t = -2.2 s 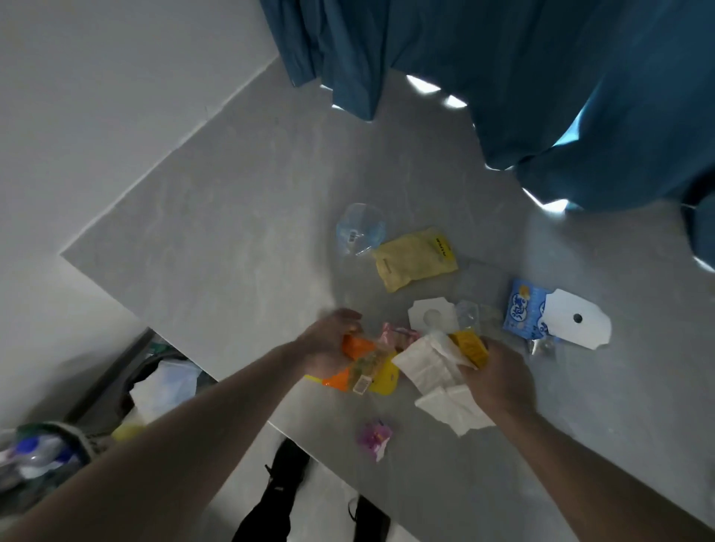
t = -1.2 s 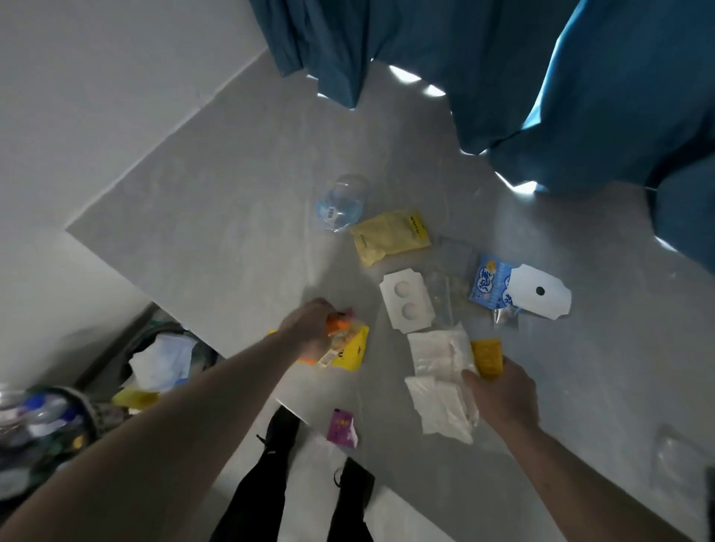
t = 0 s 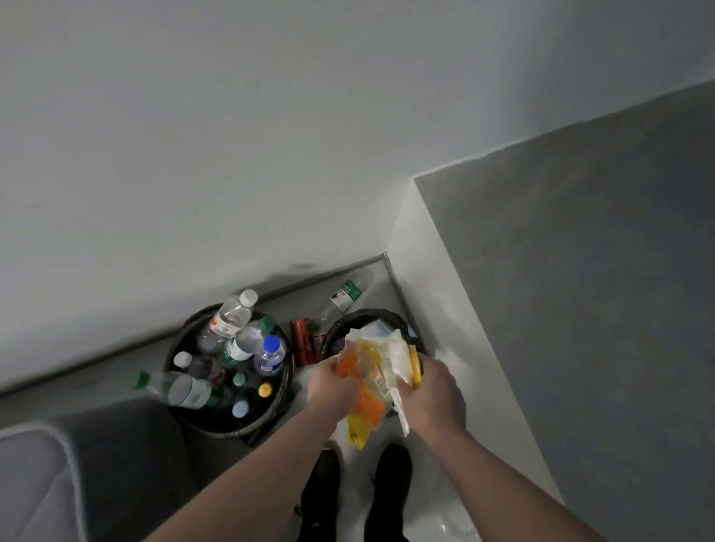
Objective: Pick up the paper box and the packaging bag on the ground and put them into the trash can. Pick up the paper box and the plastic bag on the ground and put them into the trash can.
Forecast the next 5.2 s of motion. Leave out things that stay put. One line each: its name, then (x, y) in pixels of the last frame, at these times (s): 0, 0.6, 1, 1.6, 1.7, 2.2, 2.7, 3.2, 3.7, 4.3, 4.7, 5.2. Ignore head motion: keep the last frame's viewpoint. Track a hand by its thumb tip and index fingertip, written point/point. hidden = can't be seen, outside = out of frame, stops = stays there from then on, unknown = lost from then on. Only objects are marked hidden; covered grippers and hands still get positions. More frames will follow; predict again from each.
yellow and orange snack wrappers: (360, 393) (361, 394) (361, 391) (362, 368) stops
white paper with small yellow packet: (395, 367) (385, 343) (381, 343) (389, 353) stops
left hand: (352, 384)/(357, 369) (361, 364)/(361, 329) (364, 359)/(364, 327) (358, 421)/(368, 367) (377, 479)/(397, 404) unknown
right hand: (396, 373)/(409, 356) (369, 373)/(372, 347) (373, 372)/(381, 342) (424, 455)/(445, 392) (480, 523)/(507, 440) unknown

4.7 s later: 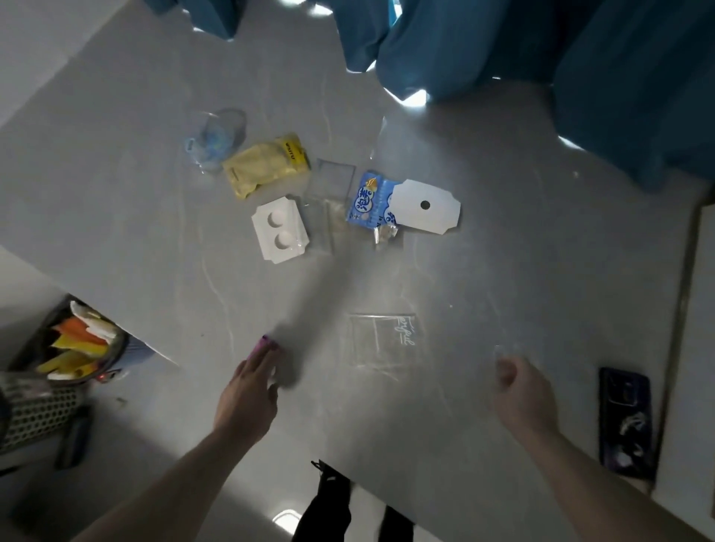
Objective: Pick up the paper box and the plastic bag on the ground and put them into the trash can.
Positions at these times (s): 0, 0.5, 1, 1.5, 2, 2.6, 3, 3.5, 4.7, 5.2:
white cardboard tray with two holes: (279, 230) (279, 230) (279, 230) (292, 220) (295, 238) (359, 275) (378, 304) outside outside outside
blue snack packet with white card: (397, 204) (397, 204) (397, 204) (378, 212) (392, 238) (446, 277) (468, 322) outside outside outside
clear plastic bag: (383, 340) (371, 341) (411, 265) (387, 223) (394, 242) (444, 284) (462, 334) outside outside outside
small purple wrapper: (265, 341) (280, 332) (295, 236) (332, 249) (332, 249) (341, 244) hidden hidden hidden hidden
left hand: (272, 394)/(279, 352) (281, 340)/(278, 326) (278, 230)/(285, 228) (333, 237)/(267, 212) (296, 231)/(291, 231) (360, 263)/(346, 252) (366, 311)/(373, 303) outside unknown
right hand: (493, 377)/(500, 369) (381, 355)/(383, 302) (412, 266)/(420, 259) (377, 224)/(407, 187) (391, 242)/(406, 227) (449, 277)/(458, 280) (475, 327)/(484, 322) outside outside outside

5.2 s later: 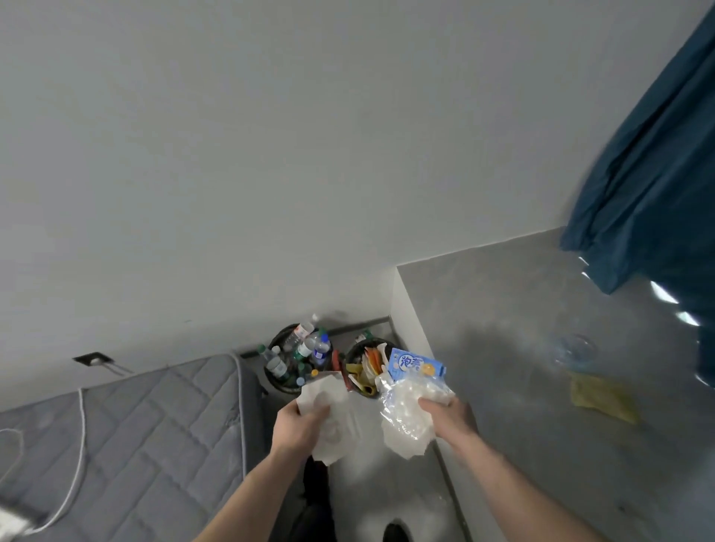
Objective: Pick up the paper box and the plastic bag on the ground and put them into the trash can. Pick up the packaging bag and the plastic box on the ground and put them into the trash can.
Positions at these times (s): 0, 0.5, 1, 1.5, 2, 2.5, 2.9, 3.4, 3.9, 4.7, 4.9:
white cardboard tray with two holes: (330, 417) (344, 347) (367, 364) (371, 368) (375, 361) stops
blue snack packet with white card: (413, 393) (394, 340) (385, 356) (379, 357) (389, 351) stops
clear plastic bag: (409, 410) (389, 355) (385, 365) (378, 366) (389, 365) (389, 365) hidden hidden hidden hidden hidden
small clear plastic scrap: (629, 494) (629, 494) (629, 494) (629, 494) (629, 494) (629, 494) (629, 494) (629, 494) (629, 494) (629, 494) (623, 519)
left hand: (329, 402)/(325, 410) (339, 336)/(338, 339) (360, 359)/(358, 358) (363, 362)/(364, 360) (368, 349)/(369, 338) (356, 338)/(372, 318) (370, 326)/(391, 307) (517, 443)/(549, 416) (608, 502)/(631, 465) (605, 408)/(611, 367) (597, 415)/(603, 376)
right hand: (418, 406)/(425, 407) (394, 349)/(399, 354) (389, 359)/(390, 363) (382, 363)/(387, 359) (383, 356)/(396, 349) (399, 348)/(406, 336) (422, 382)/(452, 370) outside outside (636, 501)/(675, 522) (617, 500)/(654, 518)

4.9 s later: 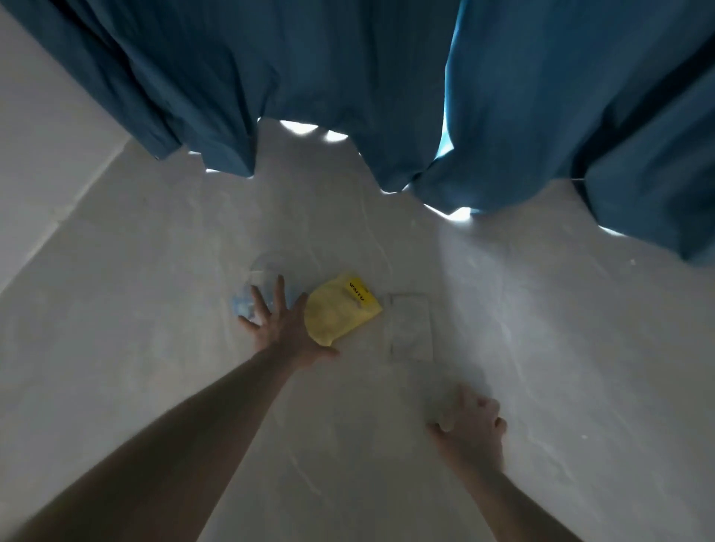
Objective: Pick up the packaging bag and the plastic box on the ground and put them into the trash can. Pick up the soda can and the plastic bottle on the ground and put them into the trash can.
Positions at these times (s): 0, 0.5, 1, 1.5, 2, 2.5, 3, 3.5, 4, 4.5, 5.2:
yellow packaging bag: (341, 307) (319, 306) (308, 313) outside outside outside outside outside outside outside outside
clear plastic cup with blue label: (259, 300) (256, 281) (255, 292) outside outside outside outside outside hidden hidden hidden
flat clear plastic box: (410, 326) (410, 318) (415, 350) (401, 535) outside outside outside (96, 526) (141, 522) (175, 541) hidden
left hand: (338, 356)/(309, 292) (299, 329)/(293, 323) (273, 338)/(280, 331) outside outside outside outside outside outside outside outside
right hand: (428, 424)/(462, 393) (397, 342)/(411, 329) (398, 375)/(400, 364) outside outside outside outside outside/(107, 508) outside/(142, 523) outside outside

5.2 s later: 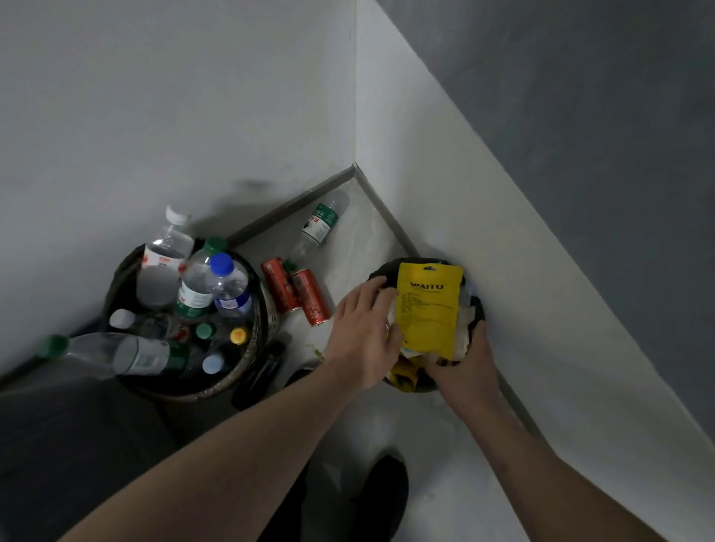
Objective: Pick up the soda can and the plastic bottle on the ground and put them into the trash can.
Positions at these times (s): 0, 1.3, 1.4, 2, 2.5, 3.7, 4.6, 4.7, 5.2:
dark plastic bottle: (260, 373) (260, 373) (269, 379) (250, 428) (176, 389) (141, 316) (131, 305) stops
red soda can: (311, 296) (311, 296) (316, 303) (305, 349) (289, 376) (221, 323) stops
left hand: (398, 324)/(395, 291) (269, 418)/(273, 401) (269, 416)/(275, 403) (243, 457)/(250, 451) (174, 457)/(123, 387) (94, 342)/(80, 315) (318, 349)/(307, 318) unknown
right hand: (413, 348)/(466, 313) (299, 353)/(306, 318) (305, 358)/(312, 327) (306, 384)/(305, 389) (275, 444)/(306, 436) (216, 360)/(234, 319) (326, 294)/(316, 261) (307, 281)/(304, 254) (299, 277)/(311, 265)

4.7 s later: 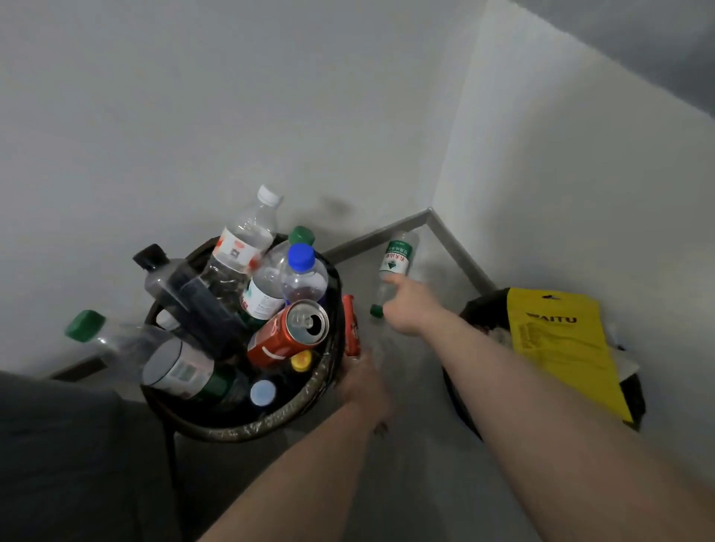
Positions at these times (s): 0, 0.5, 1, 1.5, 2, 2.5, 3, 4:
red soda can: (351, 325) (351, 325) (371, 366) (380, 483) (297, 505) (95, 348) (131, 283) (209, 293)
clear bottle with green label: (394, 263) (393, 263) (407, 291) (440, 359) (488, 475) (328, 397) (232, 386) (220, 393)
right hand: (390, 304)/(385, 276) (365, 317)/(376, 308) (384, 338)/(384, 320) (471, 388)/(477, 357) outside/(667, 536) (420, 395)/(457, 384) (250, 333)/(287, 329) (247, 345)/(286, 343)

